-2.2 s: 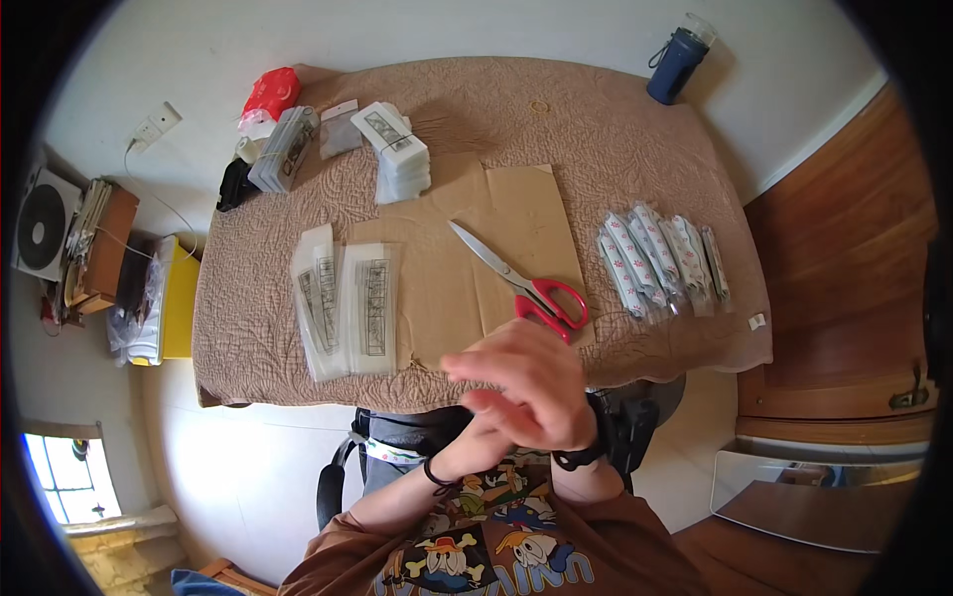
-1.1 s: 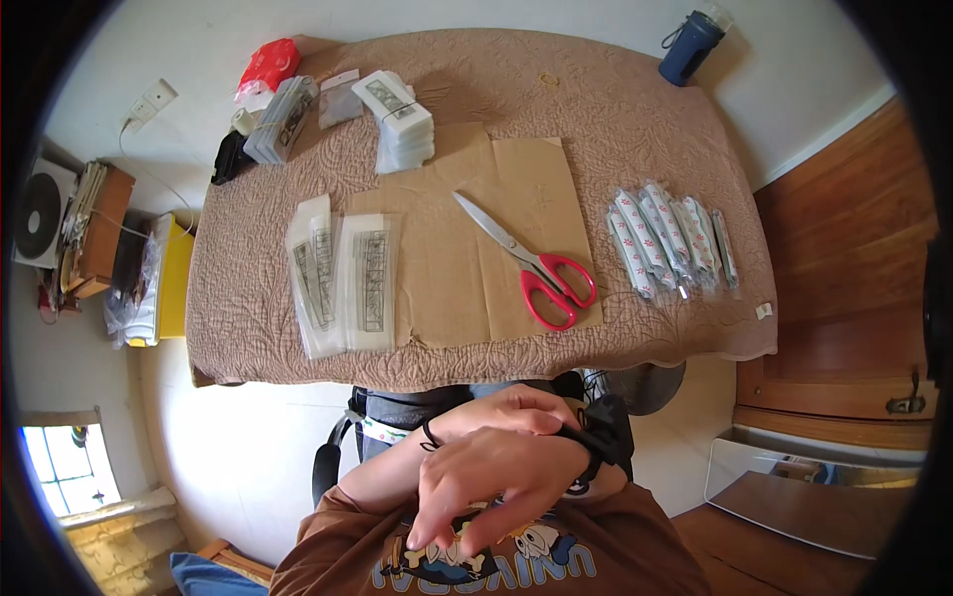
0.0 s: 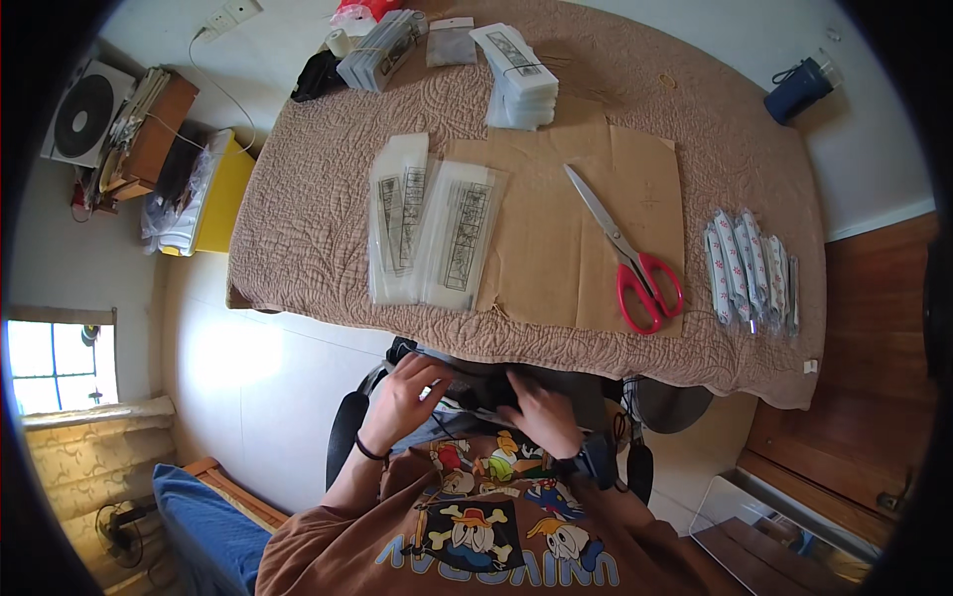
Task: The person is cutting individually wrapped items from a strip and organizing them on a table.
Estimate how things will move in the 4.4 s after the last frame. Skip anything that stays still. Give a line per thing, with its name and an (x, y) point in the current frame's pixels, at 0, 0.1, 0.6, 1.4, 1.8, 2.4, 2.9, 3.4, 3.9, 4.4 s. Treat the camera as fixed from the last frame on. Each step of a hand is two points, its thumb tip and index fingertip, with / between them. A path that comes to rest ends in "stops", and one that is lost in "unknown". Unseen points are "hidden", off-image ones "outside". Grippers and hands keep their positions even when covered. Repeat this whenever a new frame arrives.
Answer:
black wrist camera with strap: (488, 393) (485, 394) (489, 399) (529, 414) (517, 387) (522, 322) (526, 303) (503, 285) (498, 286) (508, 281)
left hand: (447, 383)/(450, 375) (457, 383)/(460, 373) (486, 378)/(498, 363) (475, 418)/(518, 410) (489, 410)/(542, 381) (522, 352)/(535, 291) (520, 305)/(528, 262) (497, 275)/(485, 236) (637, 359)/(664, 334) (491, 293)/(505, 256)
right hand: (506, 407)/(511, 378) (502, 408)/(507, 377) (500, 414)/(504, 384) (513, 461)/(502, 460) (560, 467)/(572, 438) (571, 364)/(591, 317) (641, 313)/(598, 307) (606, 331)/(594, 323) (592, 370)/(603, 342) (597, 360)/(609, 341)

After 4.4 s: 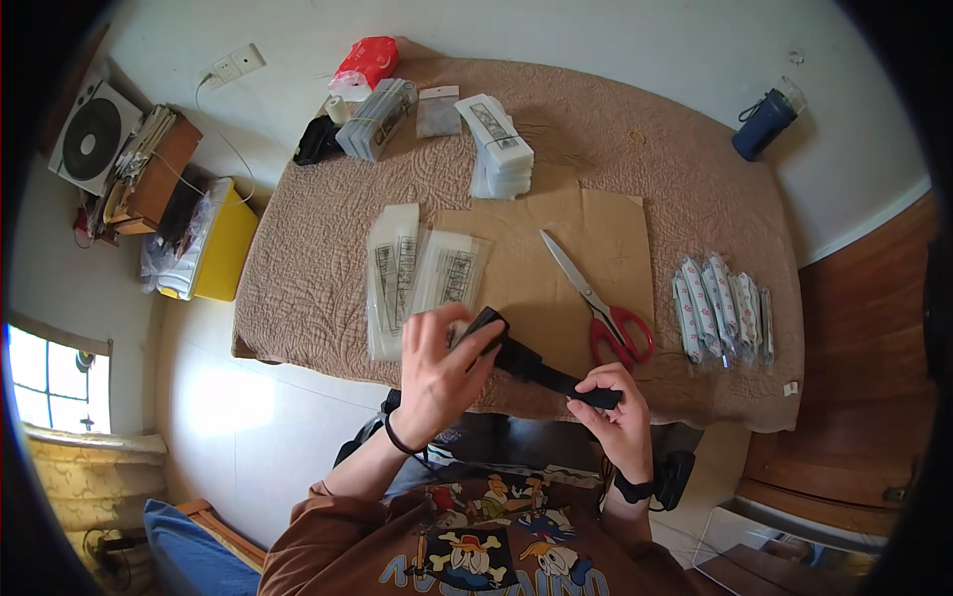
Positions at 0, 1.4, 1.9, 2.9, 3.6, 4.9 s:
black wrist camera with strap: (491, 338) (484, 320) (483, 319) (504, 342) (499, 359) (525, 392)
left hand: (477, 349)/(488, 316) (591, 333)/(604, 307) (599, 345)/(606, 313) (491, 353)/(512, 321) (507, 386)/(504, 348) (528, 409)/(542, 364)
right hand: (575, 405)/(586, 388) (519, 369)/(522, 348) (514, 363)/(500, 331) (546, 379)/(548, 362) (537, 369)/(534, 352) (548, 393)/(548, 384)

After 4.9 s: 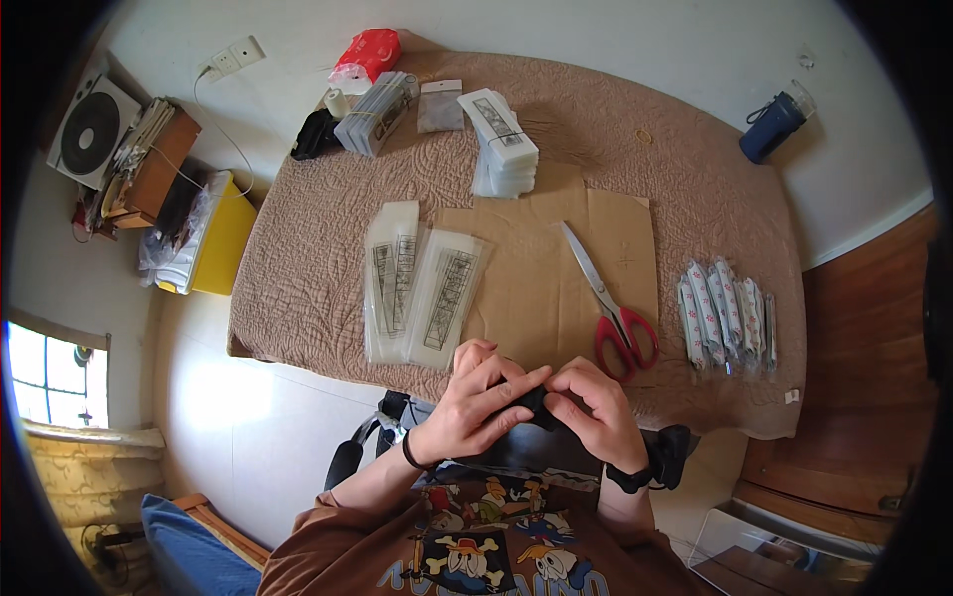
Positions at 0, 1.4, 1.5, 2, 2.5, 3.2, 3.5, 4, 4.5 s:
black wrist camera with strap: (527, 399) (520, 383) (520, 383) (524, 386) (515, 374) (512, 385) (509, 381) (507, 359) (501, 312)
left hand: (529, 416)/(545, 371) (531, 412)/(533, 375) (534, 412)/(533, 374) (534, 413)/(542, 380) (529, 396)/(532, 359) (526, 407)/(536, 370) (525, 399)/(529, 364) (517, 406)/(532, 376) (544, 363)/(557, 307)
right hand: (550, 400)/(550, 391) (550, 387)/(547, 391) (554, 386)/(551, 388) (553, 392)/(550, 395) (552, 375)/(546, 371) (540, 387)/(541, 387) (545, 379)/(542, 374) (527, 381)/(533, 374) (531, 373)/(540, 355)

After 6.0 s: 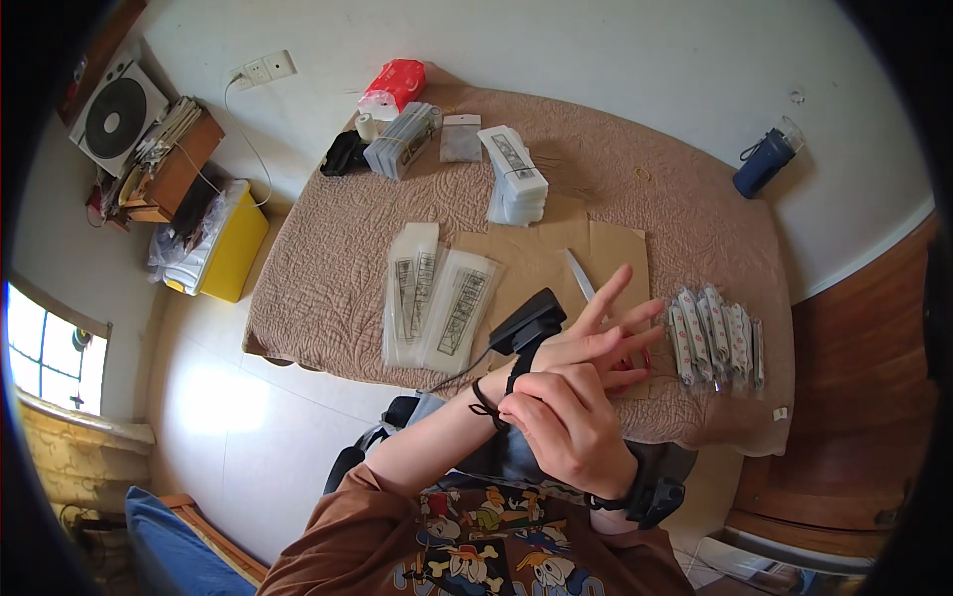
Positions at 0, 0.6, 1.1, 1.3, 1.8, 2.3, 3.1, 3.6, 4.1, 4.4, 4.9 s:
black wrist camera with strap: (526, 326) (491, 336) (500, 356) (501, 372) (495, 370) (501, 376) (509, 388) stops
left hand: (616, 322)/(622, 270) (626, 324)/(633, 308) (605, 379)/(631, 346) (619, 384)/(642, 349) (608, 381)/(624, 350) (612, 379)/(630, 354) (619, 412)/(643, 366) (617, 398)/(642, 364) (619, 413)/(643, 369) (611, 427)/(641, 381) (608, 428)/(636, 382)
right hand: (518, 411)/(518, 390) (506, 380)/(510, 365) (533, 378)/(536, 361) (547, 374)/(548, 362) (540, 361)/(540, 347) (532, 412)/(528, 399) (542, 436)/(549, 401) (515, 425)/(526, 391) (525, 421)/(523, 402) (544, 423)/(528, 412) (538, 436)/(518, 422)

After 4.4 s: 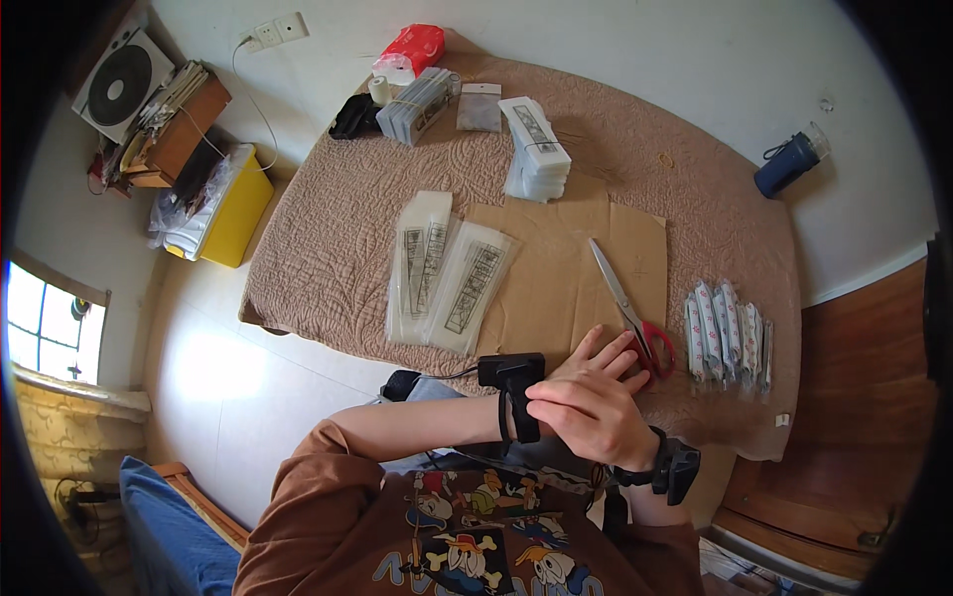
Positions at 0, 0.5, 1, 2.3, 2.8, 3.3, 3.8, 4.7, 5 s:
black wrist camera with strap: (511, 371) (511, 375) (504, 382) (448, 427) (463, 368) (477, 333) (488, 350) (495, 425) (487, 417)
left hand: (616, 419)/(651, 375) (613, 419)/(646, 375) (616, 424)/(641, 395) (578, 479)/(585, 431) (581, 381)/(585, 361) (594, 329)/(594, 314) (588, 385)/(592, 372) (559, 471)/(577, 448) (588, 476)/(607, 441)
right hand: (552, 413)/(537, 402) (545, 427)/(526, 411) (636, 358)/(620, 342) (615, 343)/(609, 316) (485, 405)/(499, 375) (516, 416)/(515, 402) (542, 401)/(551, 355) (484, 444)/(501, 400) (489, 439)/(495, 394)

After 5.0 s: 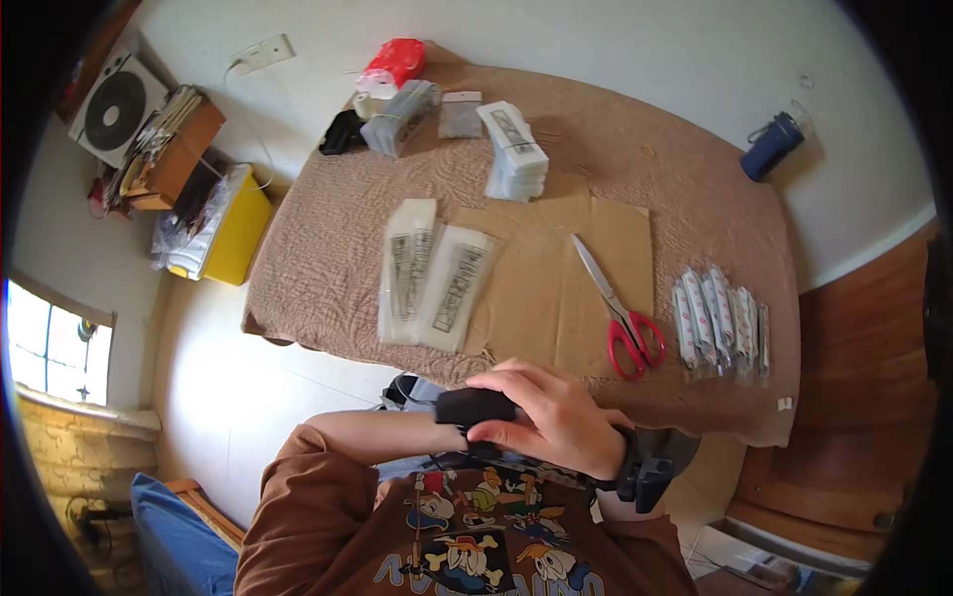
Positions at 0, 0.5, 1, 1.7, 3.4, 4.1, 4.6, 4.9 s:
black wrist camera with strap: (474, 408) (460, 471) (462, 450) (344, 461) (275, 479) (323, 466) (379, 477) hidden
long patterned strip of wrapped items: (429, 435) (429, 435) (429, 435) (500, 458) (522, 411) (503, 384) (421, 413) (450, 470)
left hand: (582, 467)/(600, 431) (589, 484)/(587, 432) (574, 472)/(581, 428) (461, 456)/(461, 441) (240, 384)/(254, 355) (325, 356)/(356, 365) (450, 427)/(498, 406) (300, 400)/(344, 370)
right hand: (476, 430)/(480, 386) (499, 368)/(493, 356) (505, 368)/(499, 355) (552, 457)/(551, 447) (746, 417)/(738, 422) (689, 449)/(684, 398) (532, 481)/(527, 450) (560, 524)/(551, 509)

